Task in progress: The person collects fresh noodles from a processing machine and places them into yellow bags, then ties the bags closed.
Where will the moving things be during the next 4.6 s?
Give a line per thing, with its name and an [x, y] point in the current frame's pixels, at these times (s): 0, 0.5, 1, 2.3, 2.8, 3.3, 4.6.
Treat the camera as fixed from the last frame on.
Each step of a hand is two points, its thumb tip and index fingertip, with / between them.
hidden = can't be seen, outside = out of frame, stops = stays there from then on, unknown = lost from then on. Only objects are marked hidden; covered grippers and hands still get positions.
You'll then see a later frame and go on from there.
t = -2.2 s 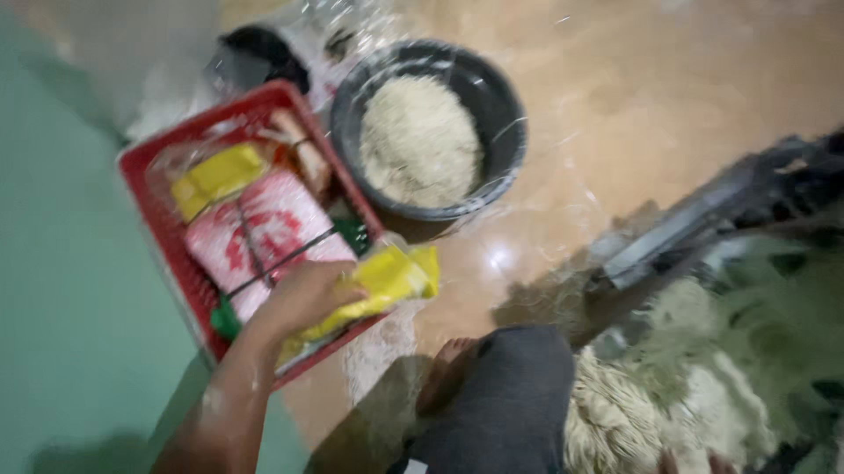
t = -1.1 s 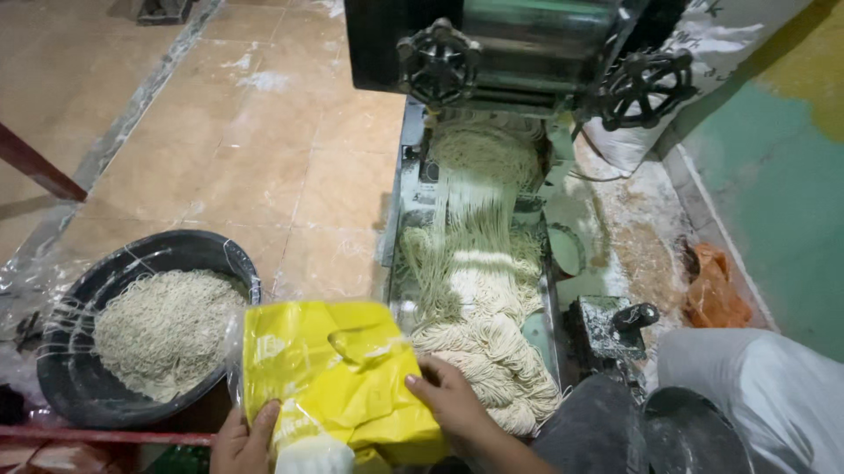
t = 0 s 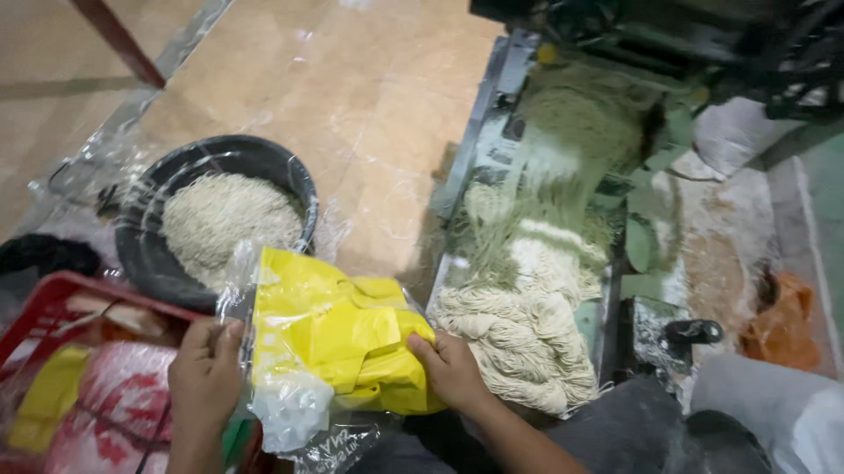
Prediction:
bundle of yellow plastic bags: [340, 336] [263, 438] [294, 382] [169, 380] [219, 443] [444, 349] [444, 349]
yellow plastic bag: hidden hidden hidden hidden [99, 390] [338, 304] [520, 352]
clear plastic wrapper: [301, 375] [196, 371] [163, 463] outside hidden hidden hidden
left hand: [236, 336]/[237, 337] [103, 390]/[86, 397] [173, 425]/[170, 407] unknown
right hand: [412, 344]/[424, 368] [362, 397]/[378, 406] [343, 382]/[350, 379] [172, 424]/[190, 433] [302, 303]/[267, 328] [524, 338]/[446, 273] [531, 373]/[514, 382]

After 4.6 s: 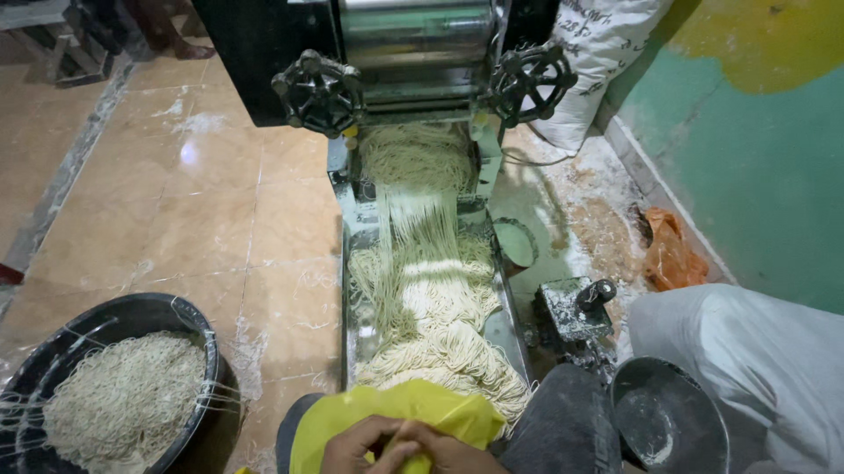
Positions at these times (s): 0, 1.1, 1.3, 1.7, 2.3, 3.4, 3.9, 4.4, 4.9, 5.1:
yellow plastic bag: [396, 411] [386, 393] [390, 377] [427, 393] [405, 407] [312, 398] [364, 420] outside outside outside
left hand: [415, 449]/[412, 436] [274, 382]/[272, 363] [349, 389]/[283, 346] [363, 420]/[348, 389] [290, 426]/[295, 428] [202, 392]/[208, 359] [320, 426]/[202, 337] [441, 440]/[438, 422] [490, 451]/[466, 394] [488, 429]/[483, 423]
right hand: [408, 429]/[393, 446] [469, 372]/[467, 333] [456, 381]/[463, 367] [505, 384]/[505, 404] [507, 401]/[506, 396] [458, 449]/[454, 428] [460, 426]/[456, 418] [512, 429]/[500, 425] [488, 436]/[472, 373] [497, 404]/[482, 356]

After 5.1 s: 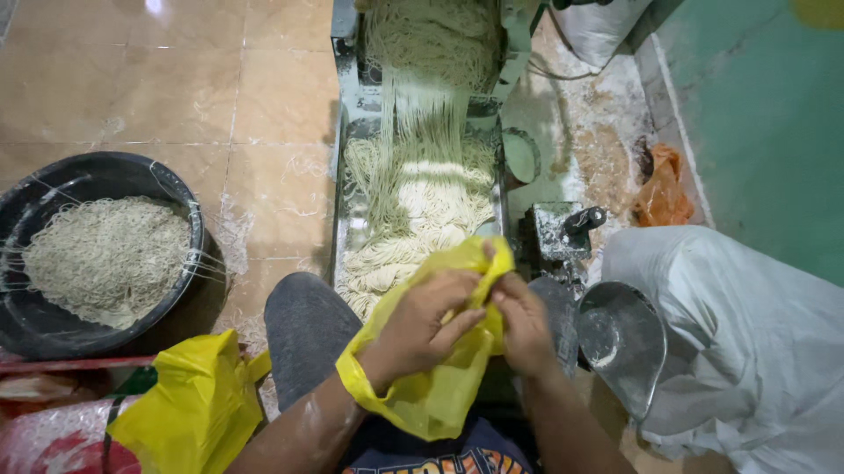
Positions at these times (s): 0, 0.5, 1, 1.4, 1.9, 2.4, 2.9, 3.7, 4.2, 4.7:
yellow plastic bag: [435, 375] [455, 326] [434, 332] [437, 328] [432, 331] [423, 323] [425, 340] [422, 343] stops
pile of fresh noodles: [389, 263] [389, 263] [432, 255] [432, 260] [427, 261] [422, 253] [432, 273] [427, 294] [425, 296] [427, 290]
left hand: [486, 318]/[480, 314] [493, 353]/[494, 351] [402, 269]/[365, 242] [405, 295]/[374, 284] [428, 302]/[387, 281] [396, 264]/[374, 240] [383, 302]/[400, 260] [400, 270]/[370, 258] [400, 282]/[377, 282] [386, 275]/[391, 280]
right hand: [496, 299]/[488, 255] [516, 311]/[532, 238] [452, 283]/[480, 277] [440, 294]/[460, 295] [439, 299]/[455, 305] [458, 262]/[444, 261] [463, 314]/[447, 270] [444, 286]/[466, 278] [431, 290]/[448, 289] [456, 303]/[456, 302]

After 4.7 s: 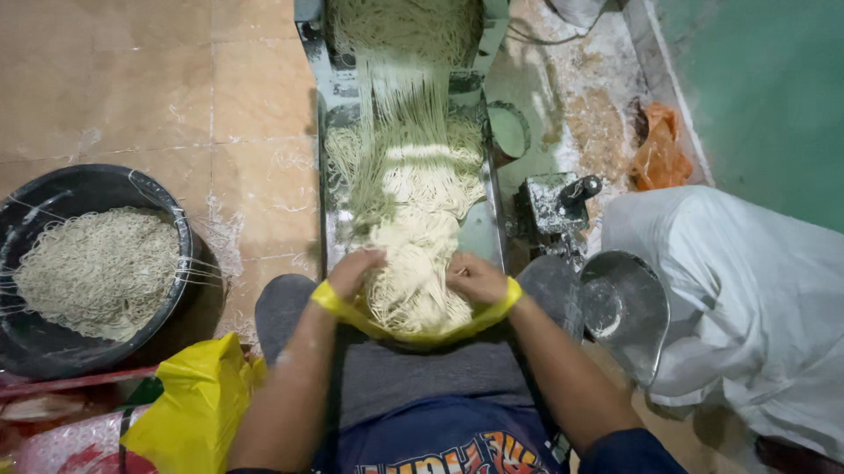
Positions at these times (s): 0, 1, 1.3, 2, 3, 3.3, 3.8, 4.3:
yellow plastic bag: [419, 337] [413, 341] [418, 342] [414, 298] [421, 327] [413, 318] [422, 317] [421, 321]
pile of fresh noodles: [415, 279] [410, 279] [418, 280] [420, 248] [410, 261] [405, 254] [420, 267] [416, 271]
left hand: [378, 267]/[383, 271] [389, 277]/[385, 274] [394, 248]/[371, 256] [376, 265]/[386, 240] [383, 230]/[366, 230] [408, 248]/[385, 216] [376, 313]/[372, 288] [417, 234]/[373, 232]
right hand: [450, 289]/[449, 288] [447, 324]/[433, 291] [443, 254]/[459, 274] [470, 282]/[465, 261] [457, 225]/[470, 230] [420, 237]/[458, 229] [458, 308]/[458, 293] [412, 238]/[445, 245]

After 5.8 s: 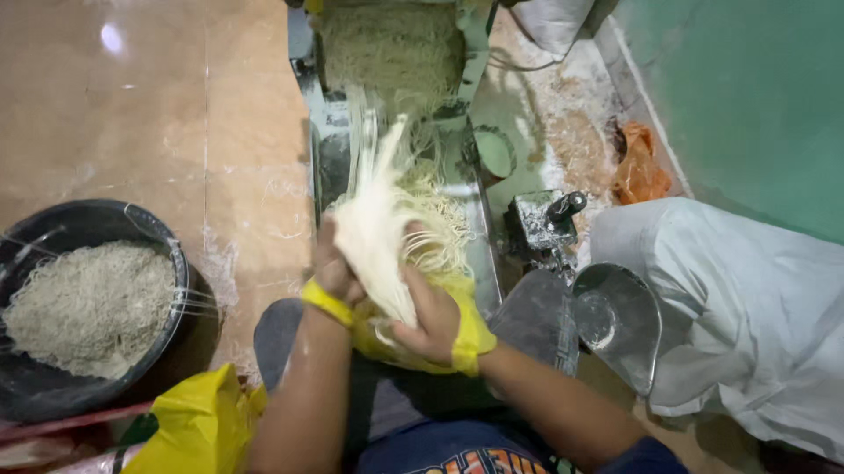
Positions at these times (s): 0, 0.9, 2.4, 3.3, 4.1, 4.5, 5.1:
yellow plastic bag: [409, 345] [396, 349] [396, 347] [424, 333] [411, 320] [413, 320] [406, 341]
pile of fresh noodles: [380, 250] [396, 281] [397, 278] [436, 230] [358, 248] [389, 252] [412, 284]
left hand: [347, 218]/[386, 212] [352, 316]/[359, 279] [361, 283]/[364, 245] [446, 267]/[450, 273] [243, 226]/[341, 186] [370, 209]/[364, 214] [378, 346]/[366, 340]
right hand: [390, 325]/[399, 264] [447, 197]/[443, 213] [436, 198]/[436, 220] [472, 202]/[406, 207] [391, 310]/[388, 302] [436, 316]/[437, 300] [471, 191]/[453, 198]

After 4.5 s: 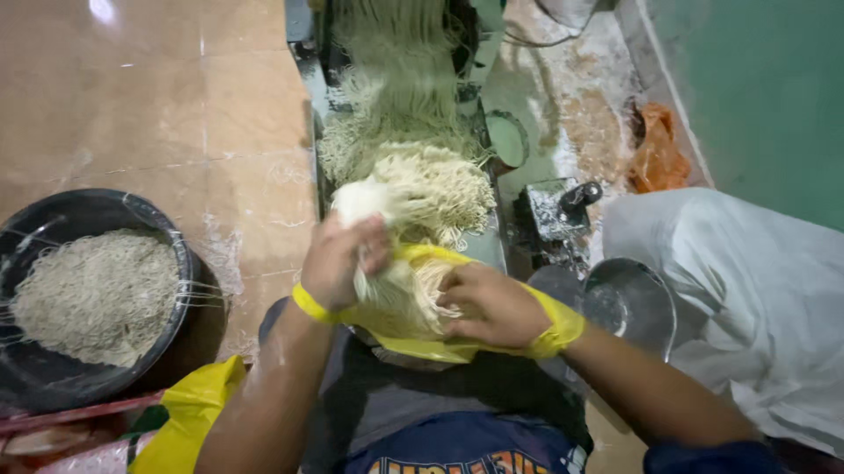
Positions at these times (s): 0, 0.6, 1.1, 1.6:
yellow plastic bag: [422, 342] [414, 361] [425, 341] [410, 359]
pile of fresh noodles: [396, 270] [420, 300] [356, 281] [399, 306]
left hand: [375, 225]/[369, 229] [386, 370]/[373, 362] [237, 258]/[313, 202] [355, 315]/[349, 300]
right hand: [447, 338]/[447, 320] [481, 198]/[462, 205] [419, 284]/[442, 260] [467, 338]/[462, 328]

